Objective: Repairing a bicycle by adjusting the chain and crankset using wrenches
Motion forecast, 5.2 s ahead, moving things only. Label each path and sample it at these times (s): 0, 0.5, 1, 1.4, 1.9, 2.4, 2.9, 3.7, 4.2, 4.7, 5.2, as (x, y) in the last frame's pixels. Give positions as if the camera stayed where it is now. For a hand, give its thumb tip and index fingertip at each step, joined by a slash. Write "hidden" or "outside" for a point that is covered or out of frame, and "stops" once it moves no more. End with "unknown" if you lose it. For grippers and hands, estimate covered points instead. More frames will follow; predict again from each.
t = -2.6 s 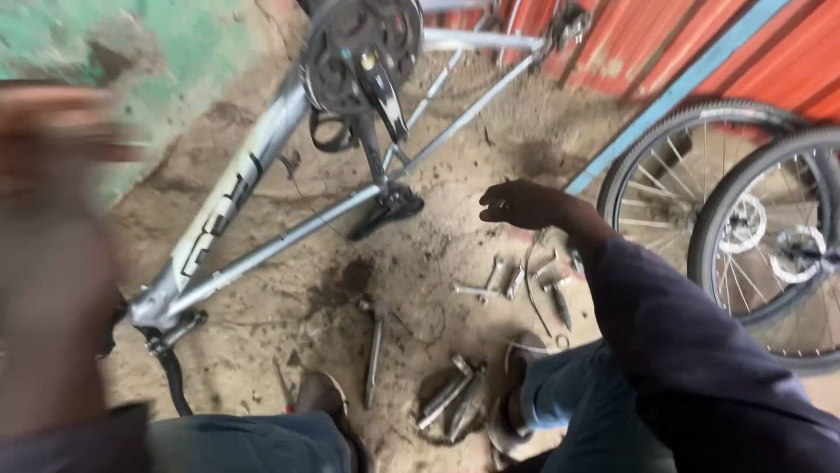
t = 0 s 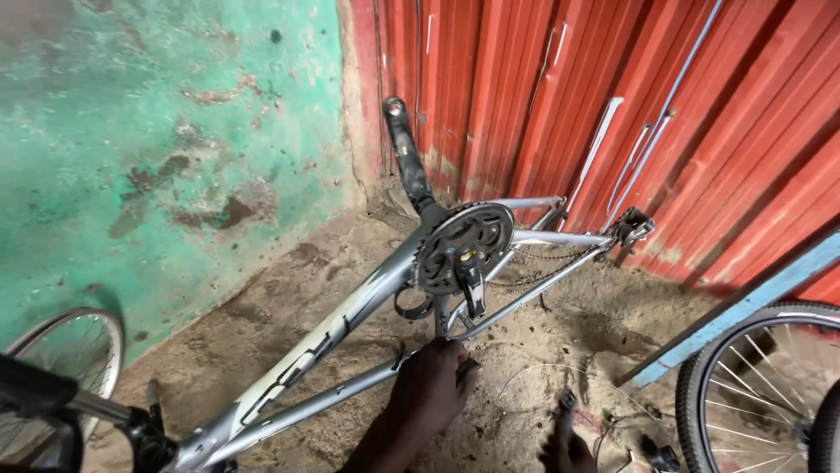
black-handled ratchet wrench with socket: hidden (375, 324) (452, 353) (446, 347) (428, 338) (456, 338) (467, 312) (496, 308) (491, 293) (488, 296) (496, 303)
left hand: (478, 370)/(463, 367) (402, 296)/(412, 286) (458, 337)/(454, 339) (458, 326)/(457, 327) (435, 316)/(435, 327) (434, 289)/(459, 295) (466, 303)/(470, 291) (489, 275)/(517, 280) (475, 275)/(493, 272) (482, 268)/(488, 280) (491, 266)/(494, 277)

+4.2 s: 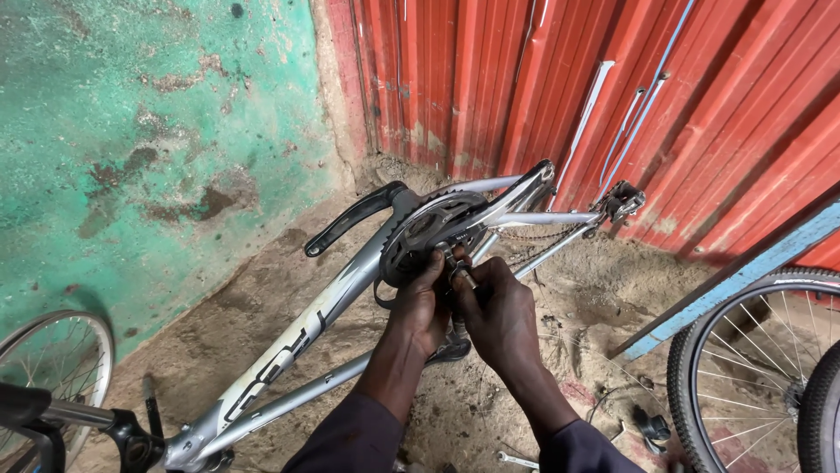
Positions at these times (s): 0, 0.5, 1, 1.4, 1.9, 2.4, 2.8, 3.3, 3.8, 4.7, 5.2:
silver bicycle frame with crankset: (370, 258) (370, 258) (370, 258) (370, 258) (370, 258) (370, 258) (370, 258) (373, 267) (397, 261) (397, 253) (395, 248)
black-handled ratchet wrench with socket: (458, 273) (455, 276) (464, 283) (464, 281) (464, 278) (465, 280) (466, 286) (455, 288) (482, 281) (488, 264) (477, 267)
left hand: (443, 256)/(461, 252) (448, 248)/(457, 260) (456, 245)/(462, 256) (457, 251)/(460, 260) (449, 246)/(454, 257) (447, 243)/(457, 251) (430, 278)/(435, 286) (329, 341)/(312, 321) (342, 366)/(329, 337) (338, 265)/(331, 247) (321, 244)/(319, 235)
right hand: (457, 285)/(471, 287) (458, 276)/(470, 277) (456, 290)/(475, 276) (454, 288)/(473, 274) (455, 285)/(478, 267) (455, 290)/(480, 270) (448, 296)/(467, 282) (439, 283)/(447, 281) (462, 276)/(467, 281) (485, 274)/(492, 251) (456, 282)/(462, 285)

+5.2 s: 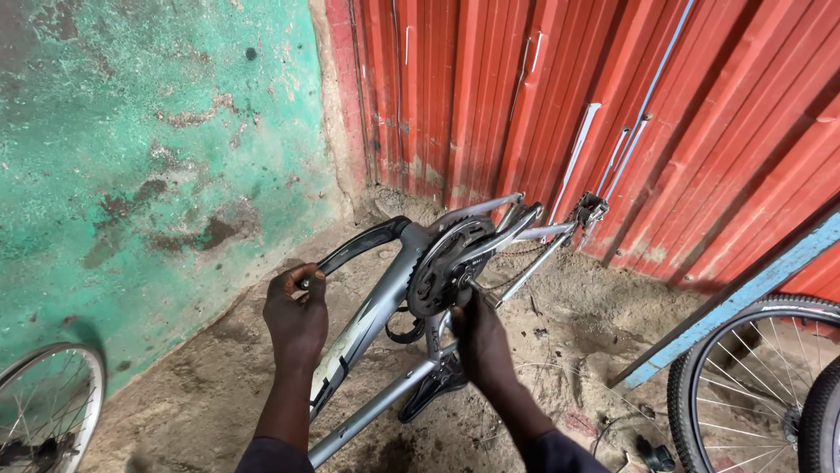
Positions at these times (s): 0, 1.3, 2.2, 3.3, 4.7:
black-handled ratchet wrench with socket: (465, 293) (477, 288) (460, 284) (447, 307) (467, 295)
left hand: (317, 273)/(315, 265) (322, 283)/(319, 281) stops
right hand: (445, 307)/(451, 310) (514, 257)/(506, 236) (444, 288)/(462, 273) (440, 272)/(456, 279) (446, 294)/(460, 278)

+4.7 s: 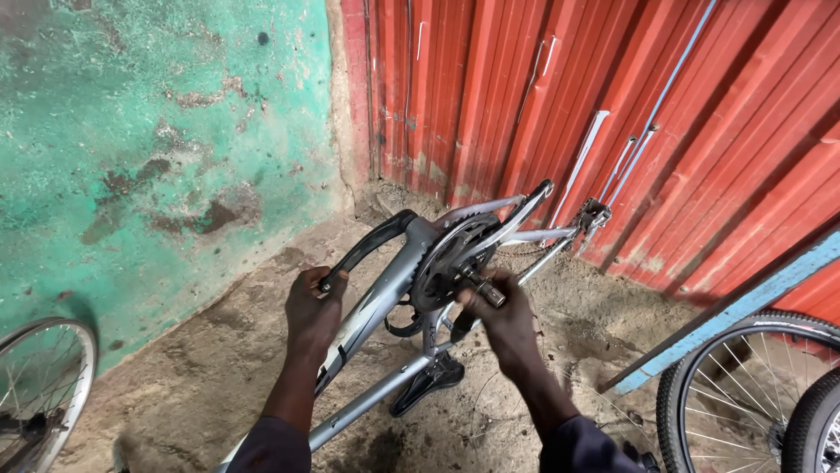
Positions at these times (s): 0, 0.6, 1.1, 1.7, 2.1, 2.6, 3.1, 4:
silver bicycle frame with crankset: (400, 272) (400, 272) (400, 272) (405, 282) (409, 279) (410, 271) (395, 277) (407, 211)
black-handled ratchet wrench with socket: (478, 296) (483, 298) (491, 280) (488, 299) (494, 298) (492, 293) (473, 325) (489, 255)
left hand: (343, 275)/(328, 273) (314, 263)/(304, 243) (350, 281)/(333, 283) (373, 240)/(370, 283) (378, 244)/(379, 281) (376, 241)/(380, 278) (362, 265)/(369, 293) (359, 229)/(344, 256)
right hand: (457, 294)/(470, 279) (475, 302)/(474, 309) (482, 288)/(490, 279) (477, 297)/(485, 293) (482, 304)/(482, 295) (483, 294)/(477, 291) (460, 311)/(468, 292) (499, 238)/(497, 264)

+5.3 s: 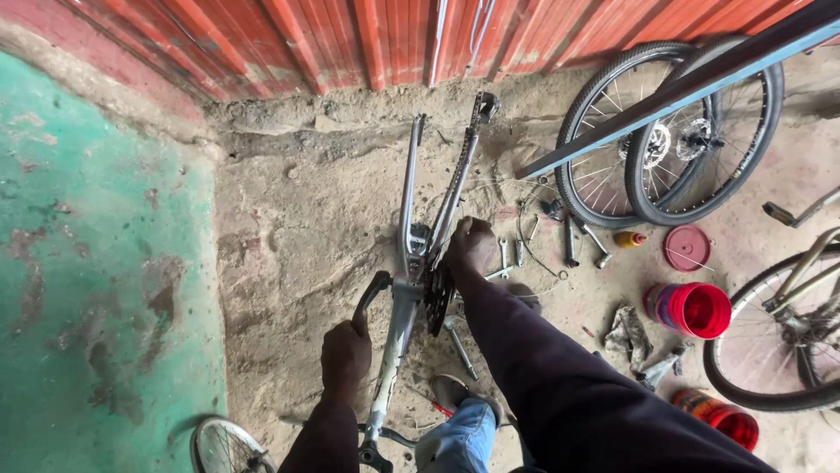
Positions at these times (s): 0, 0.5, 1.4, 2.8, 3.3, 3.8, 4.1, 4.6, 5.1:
black-handled ratchet wrench with socket: (465, 239) (458, 248) (461, 236) (472, 255) (466, 271) (475, 268) (466, 298) (463, 290) (462, 329)
left hand: (360, 312)/(363, 343) (363, 335)/(357, 360) (365, 318)/(361, 353) (371, 304)/(362, 326) (369, 246)/(367, 271) (375, 242)/(369, 265) (375, 241)/(368, 262) (372, 250)/(364, 268) (374, 249)/(369, 269)
right hand: (468, 221)/(465, 230) (470, 240)/(467, 231) (462, 223)/(464, 231) (488, 214)/(472, 215) (452, 298)/(458, 278) (467, 283)/(469, 276) (471, 276)/(479, 274) (617, 242)/(589, 247) (458, 305)/(473, 274)

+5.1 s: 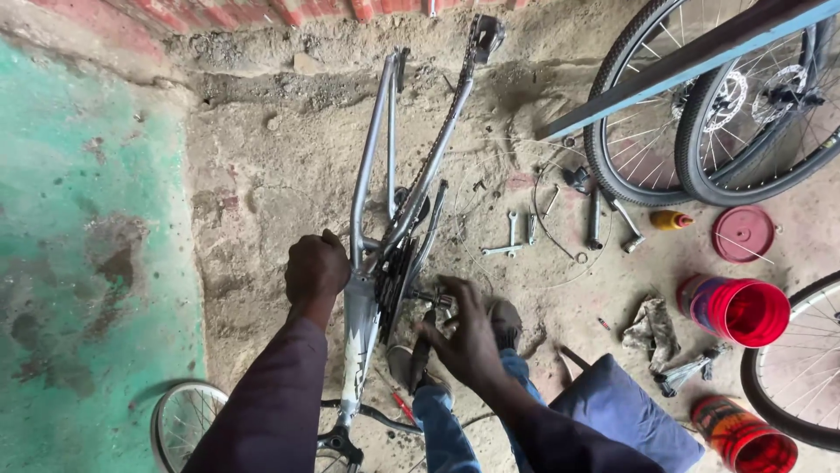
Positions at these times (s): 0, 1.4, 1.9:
black-handled ratchet wrench with socket: (427, 332) (427, 313) (430, 303)
right hand: (420, 317)/(443, 279) (434, 283)/(425, 303) (408, 312)/(413, 295)

